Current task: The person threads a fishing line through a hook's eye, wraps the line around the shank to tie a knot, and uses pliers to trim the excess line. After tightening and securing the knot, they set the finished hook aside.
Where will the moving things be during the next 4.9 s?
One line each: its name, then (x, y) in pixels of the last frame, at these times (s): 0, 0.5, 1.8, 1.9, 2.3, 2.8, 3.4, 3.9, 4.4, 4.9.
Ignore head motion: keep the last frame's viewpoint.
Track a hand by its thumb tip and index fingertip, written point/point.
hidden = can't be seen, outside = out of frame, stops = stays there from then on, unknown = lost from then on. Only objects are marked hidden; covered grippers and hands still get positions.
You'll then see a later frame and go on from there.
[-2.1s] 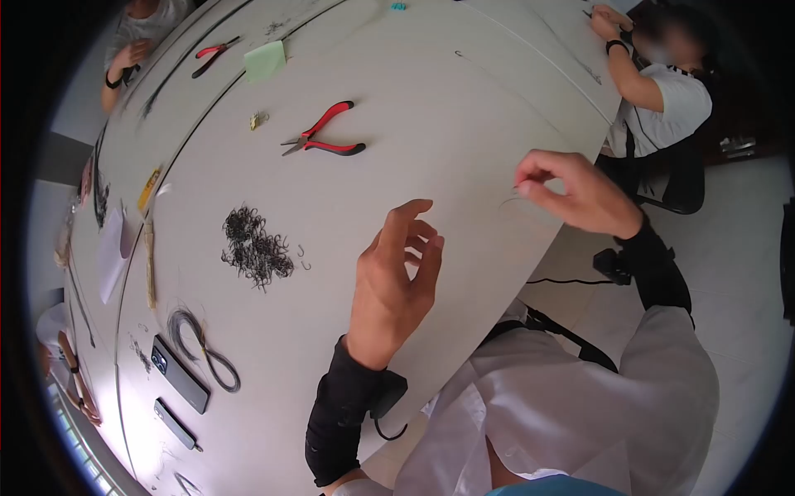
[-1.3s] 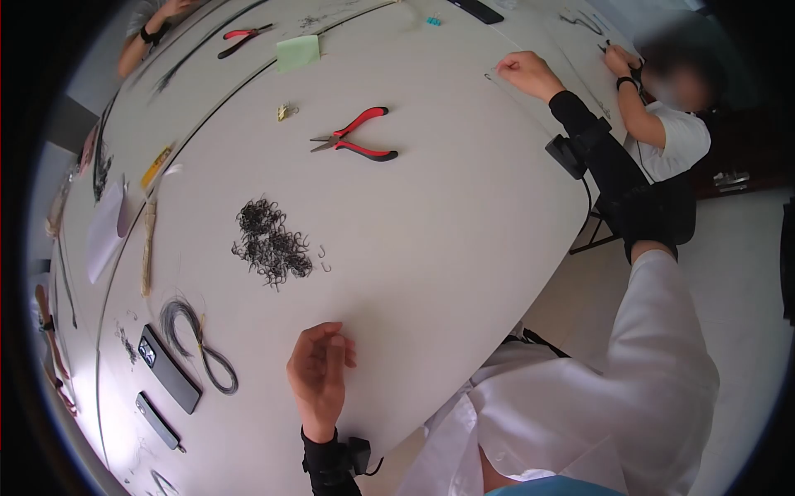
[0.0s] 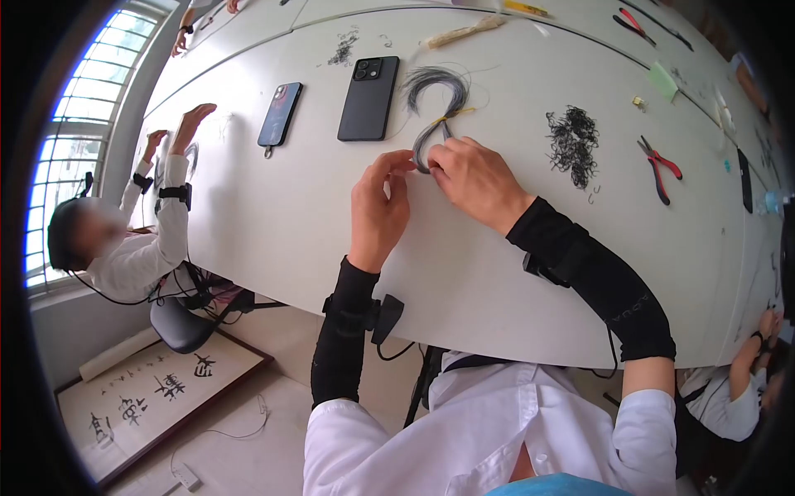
left hand: (395, 174)/(410, 153) (407, 158)/(420, 142) (417, 156)/(413, 153) (426, 161)/(424, 165) (429, 154)/(428, 157) (427, 155)/(426, 161) (430, 159)/(427, 164) (424, 155)/(424, 163) (425, 159)/(424, 166) (419, 161)/(419, 164)
right hand: (437, 169)/(439, 165) (440, 165)/(444, 166) (444, 152)/(447, 155) (443, 153)/(446, 156) (440, 156)/(444, 158) (435, 148)/(441, 152) (430, 145)/(435, 150) (426, 142)/(431, 148) (421, 144)/(425, 147) (431, 136)/(439, 141)

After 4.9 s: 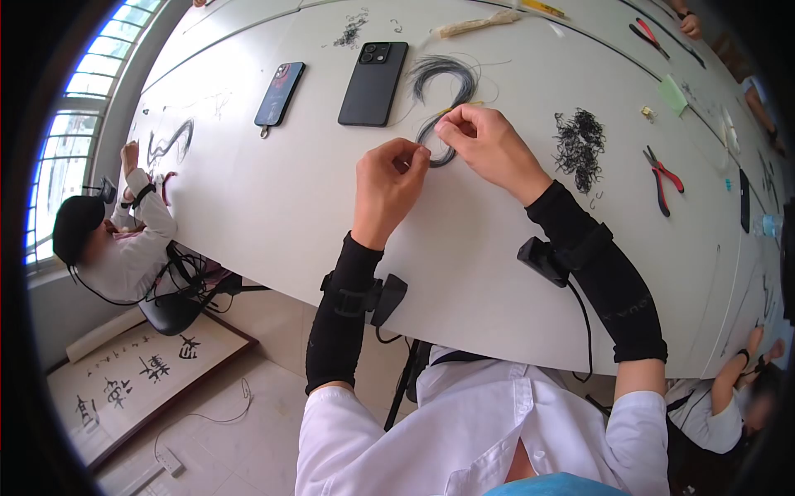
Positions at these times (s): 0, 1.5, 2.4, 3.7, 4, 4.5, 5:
single strand of fishing line: (431, 139) (668, 244) (628, 250) (624, 258) stops
small black fishing hook: hidden hidden hidden (571, 164) (600, 150) (599, 156) (601, 158)
left hand: (423, 152)/(422, 155) (578, 206)/(577, 230) (585, 200)/(584, 195) (578, 146)/(575, 146) (594, 140)/(594, 150) (599, 159)/(590, 159) (602, 159)/(593, 163)
right hand: (438, 127)/(444, 133) (611, 252)/(617, 249) (622, 185)/(609, 185) (619, 153)/(608, 159) (605, 157)/(593, 162) (606, 158)/(599, 164) (613, 154)/(602, 161)

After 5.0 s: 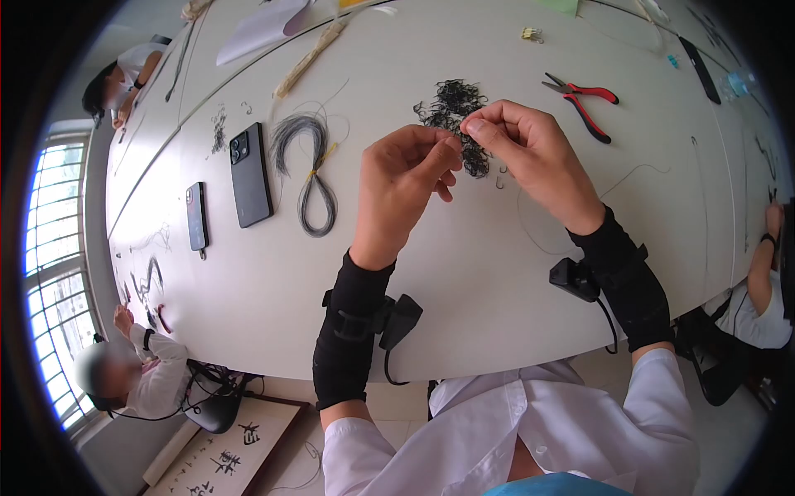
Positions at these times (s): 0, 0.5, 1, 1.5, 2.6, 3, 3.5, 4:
single strand of fishing line: (537, 246) (535, 245) (540, 252) (535, 248) (533, 247) (532, 247) (498, 182) (486, 208)
small black fishing hook: (460, 139) (461, 136) (464, 140) (468, 140) hidden hidden (458, 186) (355, 244)
left hand: (457, 142)/(456, 149) (448, 135)/(457, 139) (454, 135)/(462, 140) (460, 140)/(463, 147) (470, 148)/(472, 158) (471, 150)/(471, 162) (455, 196)/(464, 193) (350, 252)/(345, 251)
right hand: (471, 126)/(470, 138) (470, 133)/(471, 150) (468, 151)/(474, 165) (480, 129)/(475, 128) (475, 135)/(468, 140) (475, 135)/(465, 139) (516, 135)/(466, 104) (648, 115)/(623, 102)

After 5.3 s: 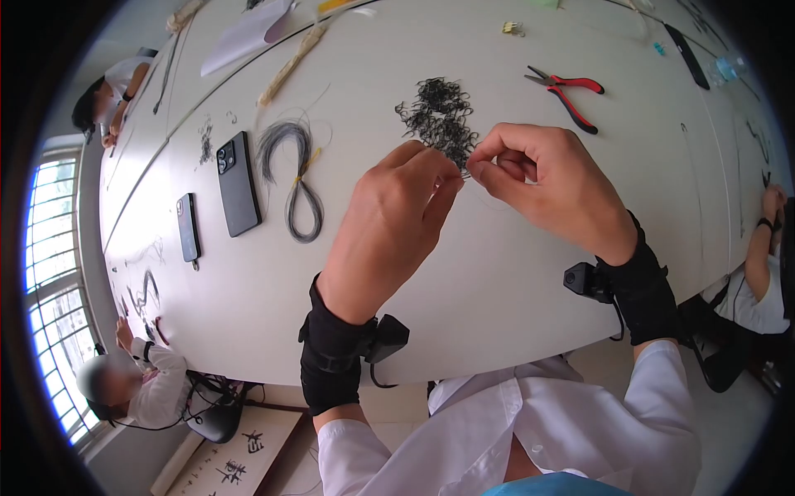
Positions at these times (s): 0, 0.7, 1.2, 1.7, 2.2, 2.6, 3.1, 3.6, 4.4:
single strand of fishing line: (494, 208) (493, 211) (495, 204) (496, 219) (499, 232) (501, 236) (502, 237) (500, 237) (500, 227)
small black fishing hook: (466, 174) (467, 182) (470, 181) (466, 175) (469, 168) (469, 169) (470, 164) (469, 158) (448, 149)
left hand: (450, 186)/(447, 175) (452, 188)/(452, 177) (454, 187)/(454, 181) (452, 184)/(456, 175) (448, 178)/(452, 160) (453, 177)/(455, 166) (452, 175)/(452, 157) (453, 168)/(452, 157) (439, 156)/(435, 143)
right hand: (481, 172)/(492, 170) (482, 187)/(490, 181) (485, 180)/(490, 175) (479, 178)/(489, 174) (474, 166)/(477, 170) (473, 167)/(475, 173) (476, 165)/(476, 170) (480, 161)/(481, 163) (474, 165)/(479, 160)

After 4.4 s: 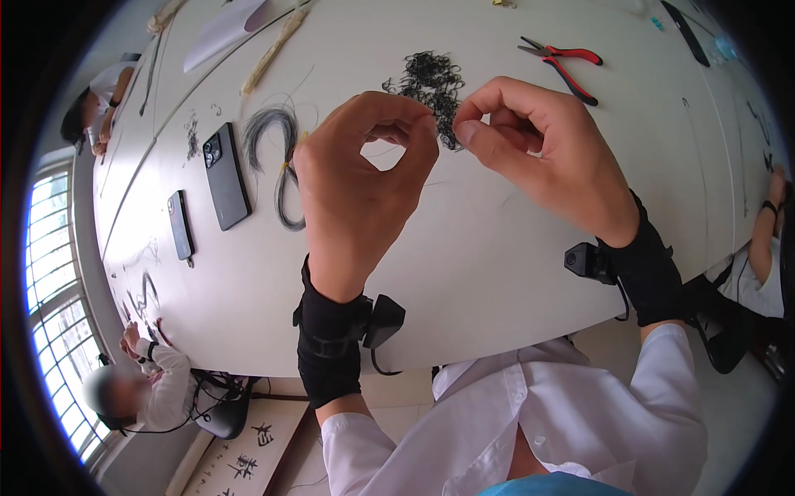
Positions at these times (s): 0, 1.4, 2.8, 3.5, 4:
single strand of fishing line: (497, 203) (513, 193) (510, 182) (454, 176) (513, 164)
small black fishing hook: (436, 122) (452, 111) (472, 123) (441, 113) (478, 126)
left hand: (426, 129)/(421, 115) (438, 122)/(430, 103) (455, 133)/(453, 125) (423, 117)/(419, 105) (451, 136)/(454, 125)
right hand: (464, 136)/(470, 131) (463, 109)/(460, 113) (470, 106)/(468, 108) (466, 132)/(462, 122) (474, 103)/(472, 101)

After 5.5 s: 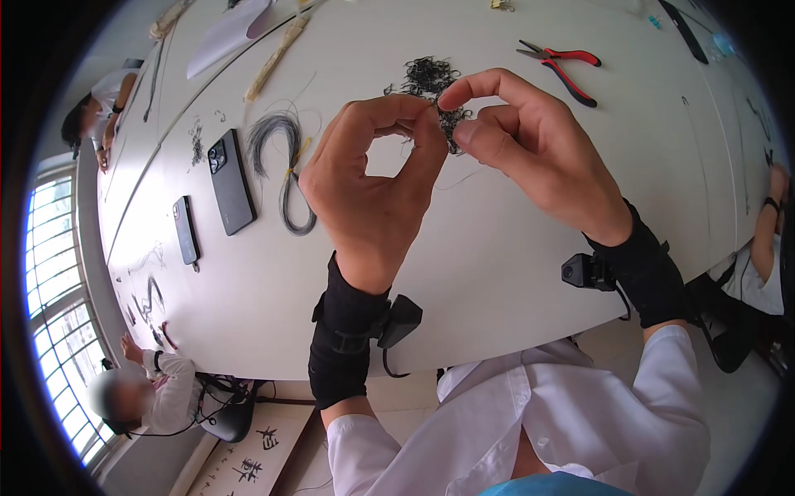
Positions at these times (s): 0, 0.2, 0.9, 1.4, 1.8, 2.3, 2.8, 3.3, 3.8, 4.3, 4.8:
single strand of fishing line: (465, 179) (473, 176) (476, 174) (462, 182) (507, 159) (471, 180) (471, 178) (490, 180) (494, 175) (482, 174) (504, 177)
small black fishing hook: (436, 107) (451, 112) (454, 111) (447, 117) (480, 128) (458, 119) (457, 118) (474, 122) (483, 133) (458, 116) (493, 139)
left hand: (428, 120)/(417, 107) (440, 125)/(430, 112) (447, 125)/(438, 113) (436, 115)/(430, 109) (462, 137)/(461, 129) (443, 130)/(439, 121) (444, 128)/(439, 116) (458, 135)/(455, 126) (468, 141)/(464, 136) (444, 123)/(441, 116) (473, 148)/(472, 142)
right hand: (457, 135)/(448, 125) (461, 115)/(451, 117) (466, 110)/(459, 120) (461, 137)/(468, 126) (481, 101)/(485, 100) (476, 132)/(478, 126) (472, 130)/(477, 123) (477, 111)/(479, 108) (481, 117)/(484, 109) (473, 135)/(476, 128) (479, 114)/(477, 120)

